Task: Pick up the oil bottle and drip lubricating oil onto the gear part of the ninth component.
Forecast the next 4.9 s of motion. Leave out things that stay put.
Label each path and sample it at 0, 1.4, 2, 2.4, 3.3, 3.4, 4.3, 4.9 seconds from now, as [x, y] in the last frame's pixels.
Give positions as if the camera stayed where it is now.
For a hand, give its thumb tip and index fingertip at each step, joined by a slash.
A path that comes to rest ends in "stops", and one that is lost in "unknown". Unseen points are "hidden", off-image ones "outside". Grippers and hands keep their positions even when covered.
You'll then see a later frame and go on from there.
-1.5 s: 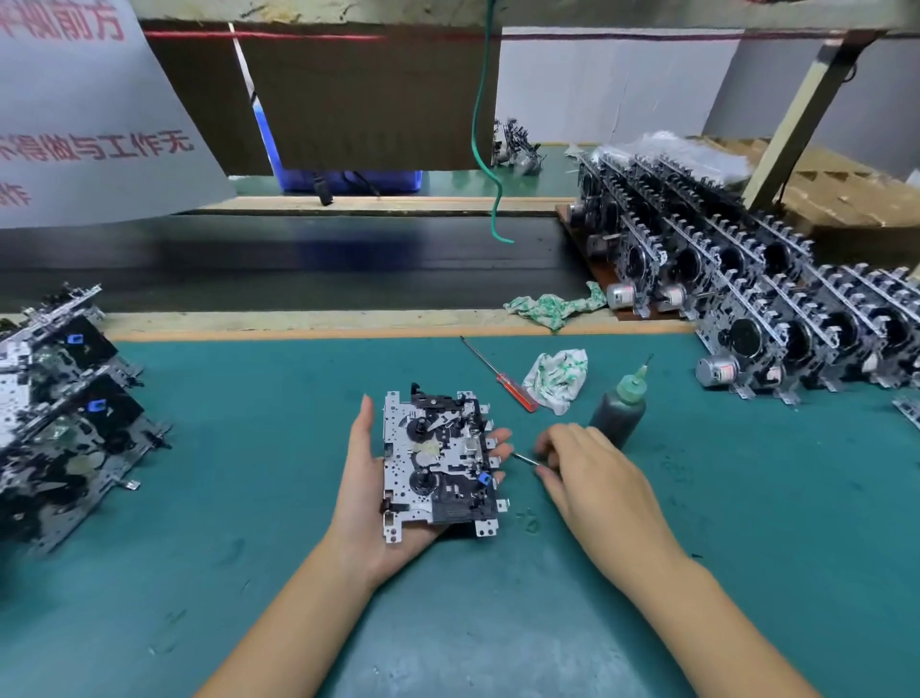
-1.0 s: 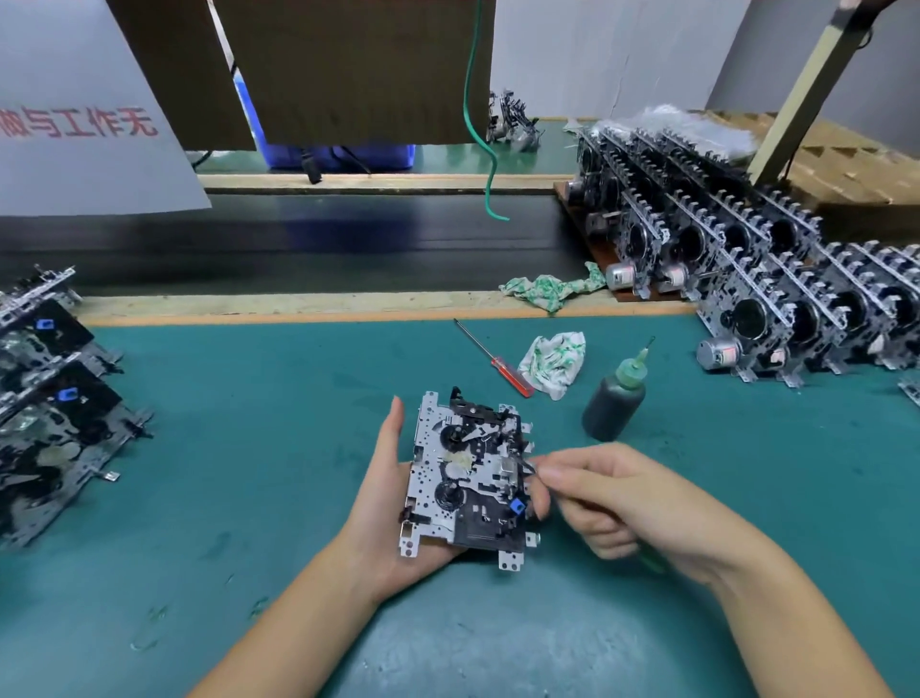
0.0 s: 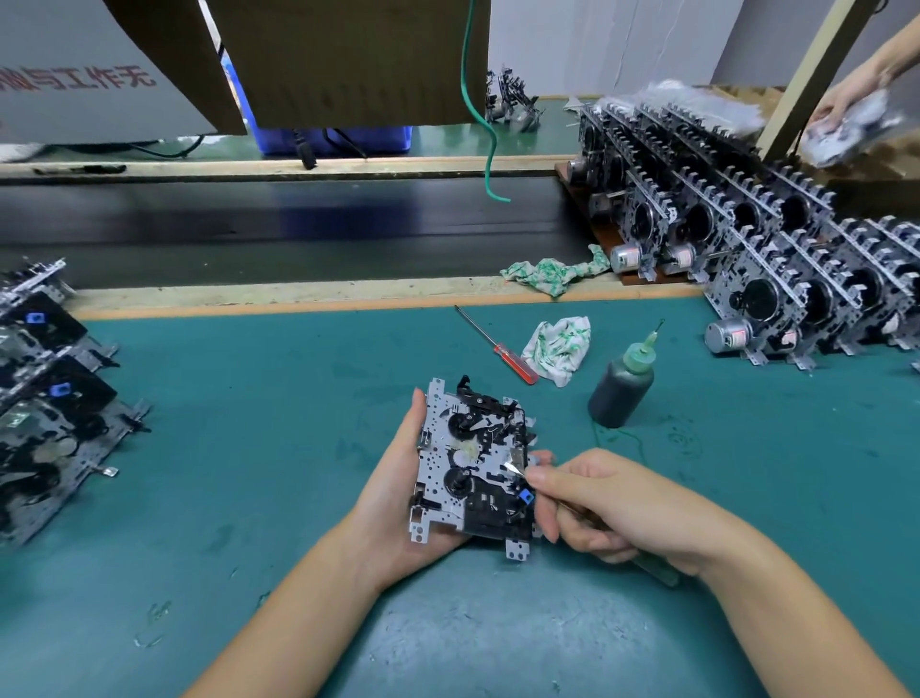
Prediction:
metal cassette mechanism with motor: [473, 468] [484, 472] [479, 455] [472, 448] [463, 454] stops
green-handled screwdriver: [592, 524] [621, 543] [614, 497] [595, 490] stops
dark oil bottle with green nozzle: [622, 387] [622, 387] [622, 387] [622, 387] [606, 366] [616, 361] [623, 392] [620, 393]
left hand: [428, 389]/[524, 431] [446, 383]/[524, 429] [397, 370]/[513, 427] [378, 368]/[503, 418] [422, 390]/[504, 415] stops
right hand: [517, 466]/[547, 539] [519, 476]/[596, 535] [552, 425]/[564, 471] [541, 424]/[546, 464] [596, 374]/[612, 334] [611, 366]/[607, 347] [609, 357]/[610, 397] [606, 358]/[602, 392]

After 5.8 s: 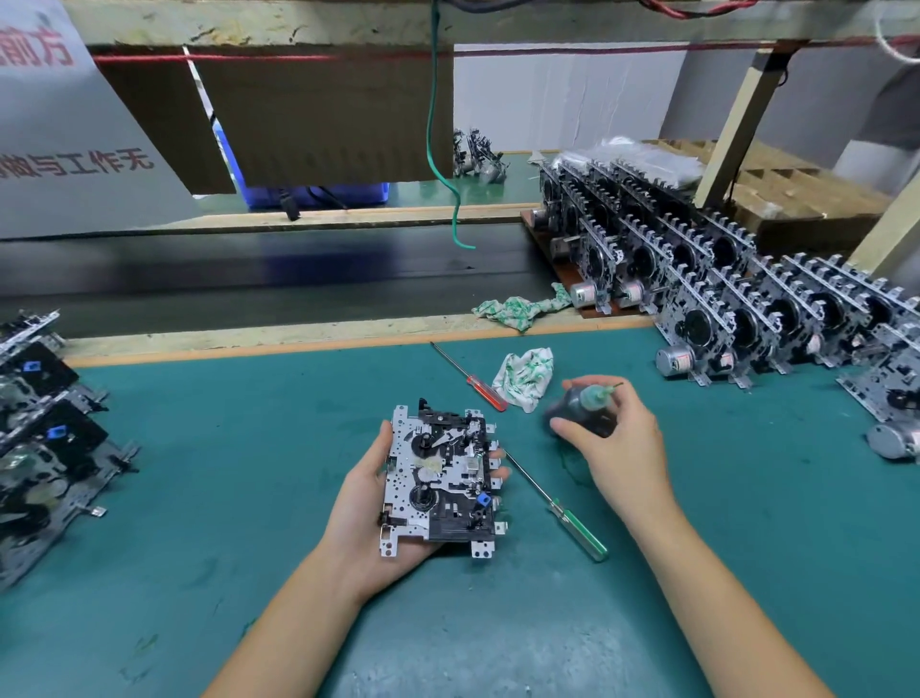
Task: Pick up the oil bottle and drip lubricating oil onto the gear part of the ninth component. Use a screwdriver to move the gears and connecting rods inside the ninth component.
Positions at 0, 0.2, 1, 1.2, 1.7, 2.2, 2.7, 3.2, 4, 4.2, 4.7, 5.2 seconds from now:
metal cassette mechanism with motor: [441, 479] [443, 482] [448, 556] [477, 521] [481, 494] [480, 495] [481, 494] [486, 501] [480, 497] [481, 500] [479, 500] [479, 508]
dark oil bottle with green nozzle: [585, 410] [575, 411] [566, 409] stops
left hand: [401, 419]/[477, 440] [396, 415]/[482, 444] [391, 418]/[422, 528] [399, 418]/[452, 482] [476, 583]/[392, 560] [456, 570]/[388, 570] [475, 560]/[393, 565] [467, 604]/[397, 569] [447, 551]/[380, 561] [464, 556]/[385, 556] [474, 607]/[412, 563] [453, 582]/[386, 575]
right hand: [550, 422]/[569, 391] [541, 417]/[560, 386] [508, 588]/[548, 542] [521, 571]/[565, 540] [517, 535]/[566, 521] [517, 541]/[562, 525] [509, 549]/[559, 532] [504, 545]/[563, 530] [509, 553]/[558, 529] [513, 550]/[563, 535] stops

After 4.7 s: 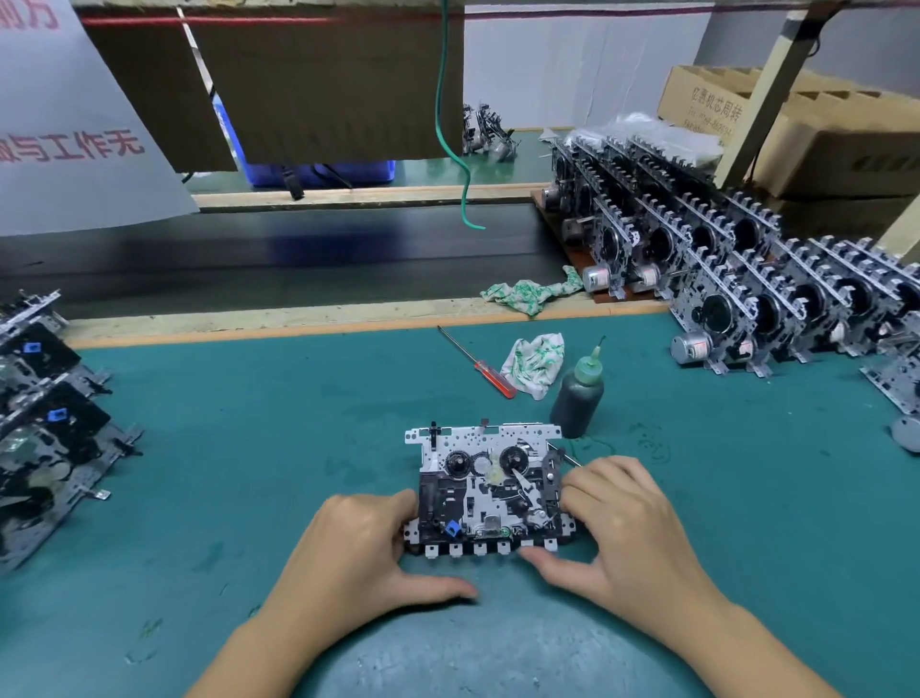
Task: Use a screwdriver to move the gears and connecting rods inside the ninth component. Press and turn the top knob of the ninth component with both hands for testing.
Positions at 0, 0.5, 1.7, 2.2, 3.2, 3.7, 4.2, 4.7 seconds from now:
left hand: [482, 598]/[419, 553] [460, 571]/[392, 563] [494, 600]/[407, 575] [425, 480]/[398, 542] [412, 443]/[393, 442] [502, 449]/[519, 439] [496, 454]/[526, 439] [495, 448]/[528, 441]
right hand: [520, 536]/[573, 522] [523, 536]/[575, 525] [520, 547]/[584, 530] [551, 469]/[584, 520] [510, 495]/[539, 465] [492, 497]/[500, 457] [495, 494]/[499, 449] [525, 508]/[545, 491]

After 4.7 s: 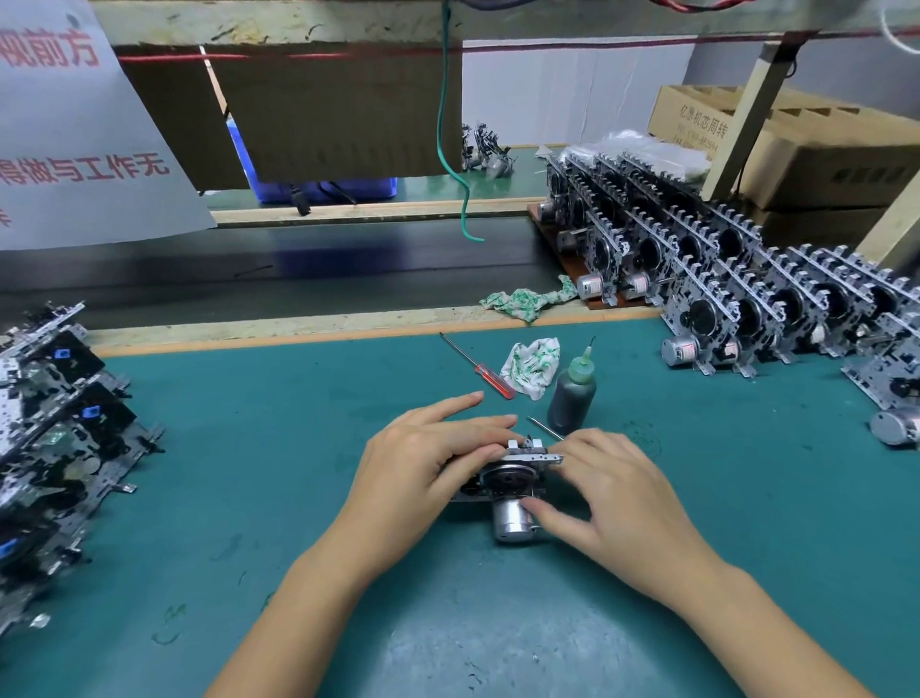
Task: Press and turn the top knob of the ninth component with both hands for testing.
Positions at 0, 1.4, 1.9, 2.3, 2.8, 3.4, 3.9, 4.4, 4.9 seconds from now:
metal cassette mechanism with motor: [489, 478] [483, 485] [483, 479] [481, 483] [478, 482] [476, 487] [570, 477] [907, 392] [918, 380]
left hand: [495, 440]/[525, 434] [492, 447]/[522, 430] [495, 445]/[527, 431] [494, 446]/[521, 430] [492, 448]/[524, 434] [487, 448]/[511, 414] [527, 445]/[527, 439] [855, 328]/[851, 323] [830, 386]/[887, 296]
right hand: [523, 497]/[542, 483] [492, 491]/[496, 449] [536, 505]/[537, 482] [502, 489]/[503, 440] [501, 498]/[502, 441] [519, 456]/[538, 436] [544, 456]/[598, 466] [861, 358]/outside [885, 329]/outside

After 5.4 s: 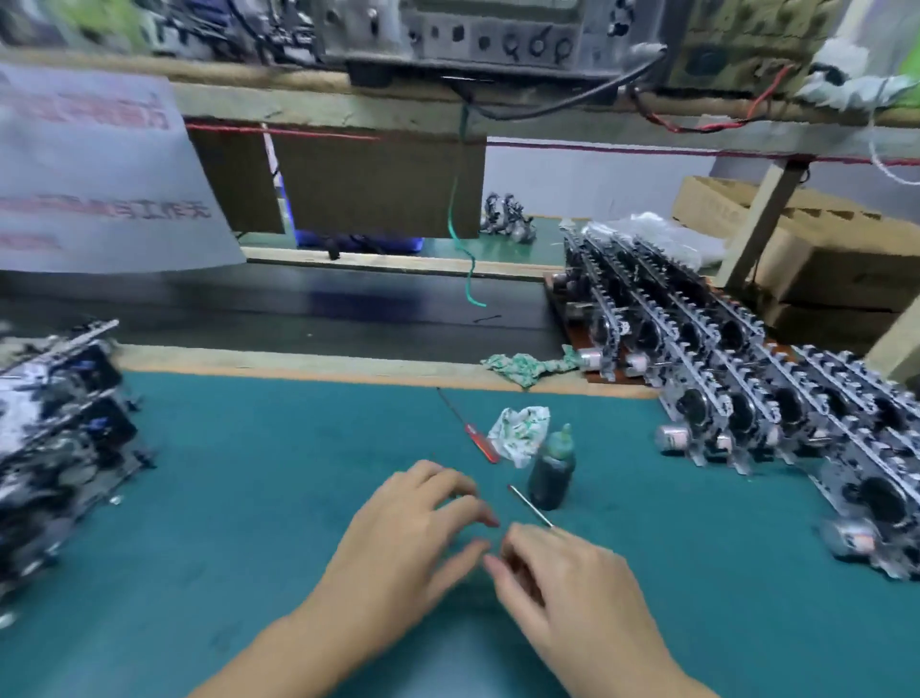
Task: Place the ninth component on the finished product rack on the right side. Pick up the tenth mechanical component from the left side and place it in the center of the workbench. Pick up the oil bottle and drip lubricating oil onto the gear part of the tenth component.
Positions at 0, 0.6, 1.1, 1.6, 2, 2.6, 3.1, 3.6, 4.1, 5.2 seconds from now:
metal cassette mechanism with motor: [17, 554] outside [23, 570] [425, 524] [423, 519] [436, 527] [431, 540] [422, 552] [394, 514] [409, 508]
green-handled screwdriver: [540, 515] [540, 515] [540, 515] [540, 515] [540, 515] [540, 515] [540, 515] [540, 515] [540, 515] [526, 575]
left hand: [491, 548]/[497, 535] outside [105, 617]/[135, 551] [420, 605]/[431, 484] [416, 598]/[429, 459] [431, 598]/[435, 481] [428, 630]/[437, 484] [427, 616]/[429, 467] [366, 440]/[477, 485] [395, 437]/[473, 484]
right hand: [482, 568]/[512, 593] outside [233, 540]/[240, 495] [508, 592]/[505, 569] [540, 519]/[546, 536] [559, 507]/[561, 524] [444, 624]/[454, 473] [448, 618]/[465, 506] [416, 561]/[437, 594] [469, 514]/[479, 561]

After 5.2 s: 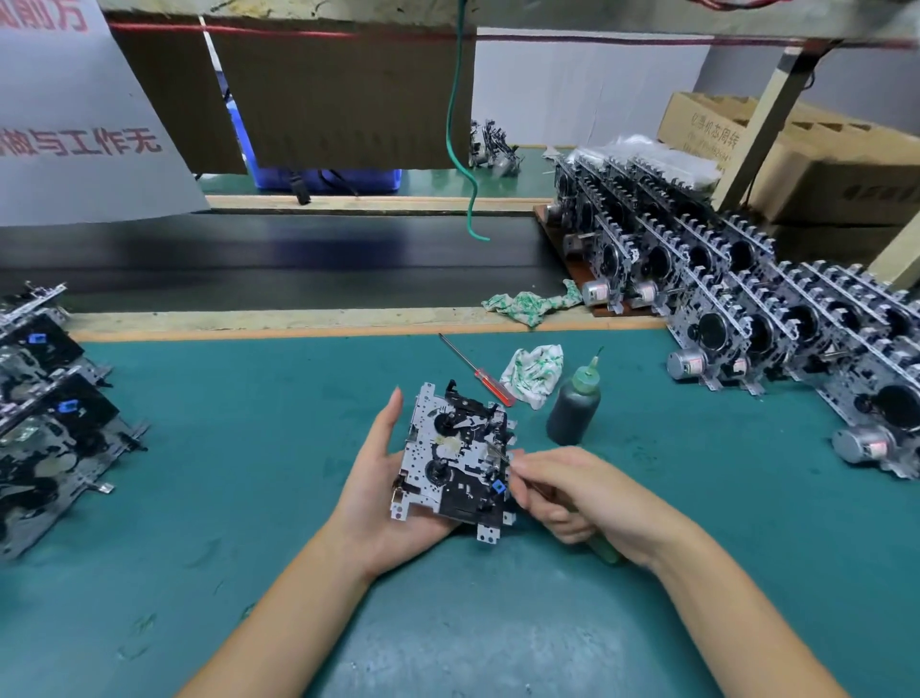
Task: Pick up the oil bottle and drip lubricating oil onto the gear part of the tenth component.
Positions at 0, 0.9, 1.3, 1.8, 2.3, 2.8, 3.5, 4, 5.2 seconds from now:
metal cassette mechanism with motor: [454, 461] [460, 462] [459, 461] [464, 464] [467, 465] [459, 459] [465, 475] [463, 473] [463, 482]
green-handled screwdriver: [572, 515] [574, 527] [561, 525] [567, 542] [583, 537] [592, 485] [575, 475] stops
dark oil bottle with green nozzle: [575, 406] [575, 406] [575, 406] [575, 406] [575, 406] [575, 406] [579, 406] [649, 385] [611, 419]
left hand: [416, 388]/[500, 430] [423, 403]/[502, 434] [425, 403]/[503, 435] [435, 404]/[501, 433] [438, 401]/[502, 431] [383, 392]/[490, 437] [430, 419]/[502, 436] [435, 420]/[502, 436] [441, 422]/[509, 441]
right hand: [503, 460]/[522, 506] [498, 467]/[517, 530] [500, 468]/[524, 524] [498, 465]/[542, 536] [497, 467]/[561, 526] [547, 414]/[556, 467] [548, 420]/[591, 398] [646, 364]/[619, 364] [582, 387]/[598, 405]

